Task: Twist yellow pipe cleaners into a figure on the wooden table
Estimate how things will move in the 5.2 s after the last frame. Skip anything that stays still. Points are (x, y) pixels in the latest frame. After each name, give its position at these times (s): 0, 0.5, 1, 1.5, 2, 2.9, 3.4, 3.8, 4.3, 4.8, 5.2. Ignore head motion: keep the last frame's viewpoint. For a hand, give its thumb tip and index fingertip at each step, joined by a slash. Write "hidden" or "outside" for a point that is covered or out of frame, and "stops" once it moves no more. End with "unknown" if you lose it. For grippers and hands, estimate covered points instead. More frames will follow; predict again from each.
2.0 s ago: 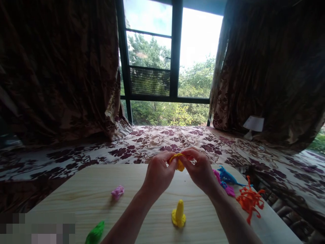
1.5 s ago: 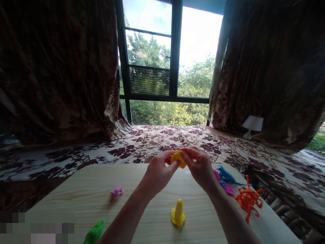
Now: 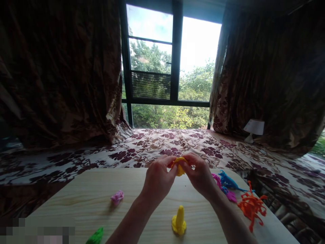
left hand: (177, 164)/(180, 159) (173, 165)/(173, 170) (175, 164)/(179, 164) (176, 164)/(179, 167) (177, 164)/(179, 164) (176, 161)/(177, 162) (176, 164)/(178, 169) (175, 160)/(177, 155) (176, 162)/(180, 162) (176, 162)/(179, 163) (177, 165)/(179, 170)

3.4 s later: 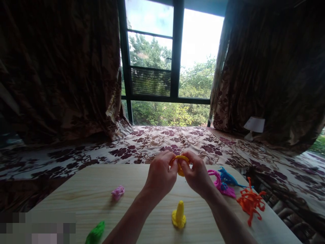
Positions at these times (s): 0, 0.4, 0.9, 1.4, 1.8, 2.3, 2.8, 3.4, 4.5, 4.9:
left hand: (176, 160)/(178, 165) (176, 156)/(178, 151) (177, 158)/(180, 159) (177, 158)/(180, 159) (178, 161)/(179, 165) (177, 157)/(176, 151) (177, 160)/(181, 161) (179, 158)/(180, 153) (176, 157)/(179, 157) (177, 159)/(177, 162)
right hand: (183, 160)/(180, 162) (183, 156)/(180, 155) (183, 157)/(180, 159) (182, 157)/(179, 155) (184, 158)/(182, 160) (185, 155)/(182, 154) (183, 160)/(180, 160) (185, 156)/(181, 154) (182, 158)/(178, 155) (183, 157)/(180, 159)

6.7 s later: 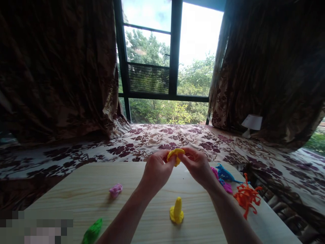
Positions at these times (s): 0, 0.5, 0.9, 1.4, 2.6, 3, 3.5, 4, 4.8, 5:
yellow pipe cleaner disc: (176, 156) (177, 160) (177, 156) (182, 173) (190, 213) (182, 219) (187, 218) (202, 202) (197, 200) (197, 200)
left hand: (176, 154)/(179, 156) (175, 160)/(175, 165) (177, 155)/(179, 150) (170, 171)/(172, 167) (173, 220)/(174, 189) (176, 219)/(173, 189) (175, 218)/(179, 201) (175, 216)/(179, 212) (174, 214)/(176, 219) (174, 216)/(177, 216)
right hand: (180, 154)/(176, 153) (180, 156)/(177, 158) (183, 154)/(178, 152) (189, 172)/(186, 166) (191, 194)/(187, 189) (183, 210)/(179, 204) (188, 202)/(186, 193) (202, 191)/(199, 186) (182, 214)/(181, 216) (184, 214)/(180, 213)

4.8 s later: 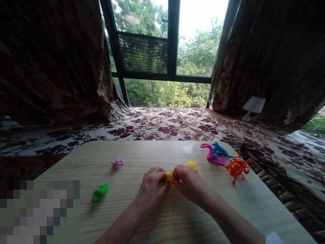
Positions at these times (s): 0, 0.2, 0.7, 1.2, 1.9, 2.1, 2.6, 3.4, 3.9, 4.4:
yellow pipe cleaner disc: (191, 167) (191, 167) (191, 167) (191, 167) (191, 167) (191, 167) (191, 167) (191, 167) (191, 167) (186, 155)
yellow pipe cleaner stem with round base: (171, 178) (172, 179) (173, 177) (169, 181) (171, 170) (170, 171) (172, 170) (169, 179) (171, 176) (172, 180)
left hand: (169, 181)/(171, 184) (169, 182)/(171, 182) (170, 183)/(172, 181) (164, 181)/(172, 182) (166, 171)/(170, 170) (166, 172)/(169, 169) (169, 173)/(174, 171) (161, 170)/(164, 169) (168, 176)/(170, 169) (161, 167)/(165, 158)
right hand: (176, 181)/(175, 182) (178, 181)/(174, 180) (178, 181)/(178, 184) (174, 180)/(173, 185) (179, 175)/(173, 157) (177, 177)/(171, 161) (175, 174)/(171, 166) (174, 181)/(169, 177) (195, 160)/(192, 157) (187, 163)/(189, 152)

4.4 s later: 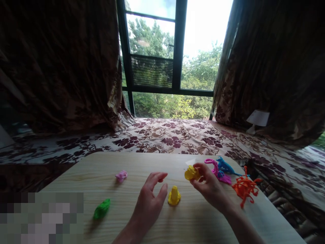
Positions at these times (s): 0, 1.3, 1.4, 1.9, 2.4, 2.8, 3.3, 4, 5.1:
yellow pipe cleaner disc: (192, 174) (199, 171) (199, 171) (199, 171) (200, 174) (201, 171) (198, 173) (197, 172) (194, 172)
left hand: (166, 184)/(169, 174) (190, 172)/(191, 176) (190, 173)/(190, 178) (190, 170)/(190, 177) (189, 175)/(189, 181) (191, 175)/(189, 182) (193, 171)/(193, 176) (191, 172)/(191, 177) (190, 169)/(192, 172)
right hand: (192, 180)/(193, 168) (196, 172)/(193, 172) (196, 173)/(193, 174) (197, 171)/(194, 170) (196, 174)/(194, 176) (196, 172)/(194, 174) (197, 171)/(195, 172) (199, 169)/(197, 168) (196, 171)/(194, 170)

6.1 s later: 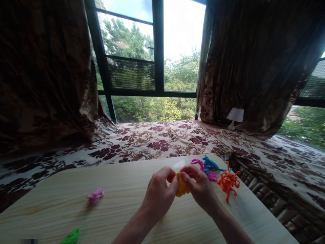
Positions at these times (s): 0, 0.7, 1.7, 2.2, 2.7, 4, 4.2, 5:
left hand: (176, 176)/(176, 183) (178, 175)/(178, 176) (180, 176)/(181, 178) (180, 181)/(180, 194) (179, 176)/(182, 178) (179, 182)/(175, 190) (179, 178)/(176, 186) (180, 176)/(180, 181)
right hand: (183, 173)/(181, 175) (183, 174)/(181, 175) (185, 173)/(182, 174) (182, 175)/(182, 181) (183, 173)/(181, 174) (183, 178)/(183, 185) (183, 173)/(181, 178) (183, 176)/(182, 180)

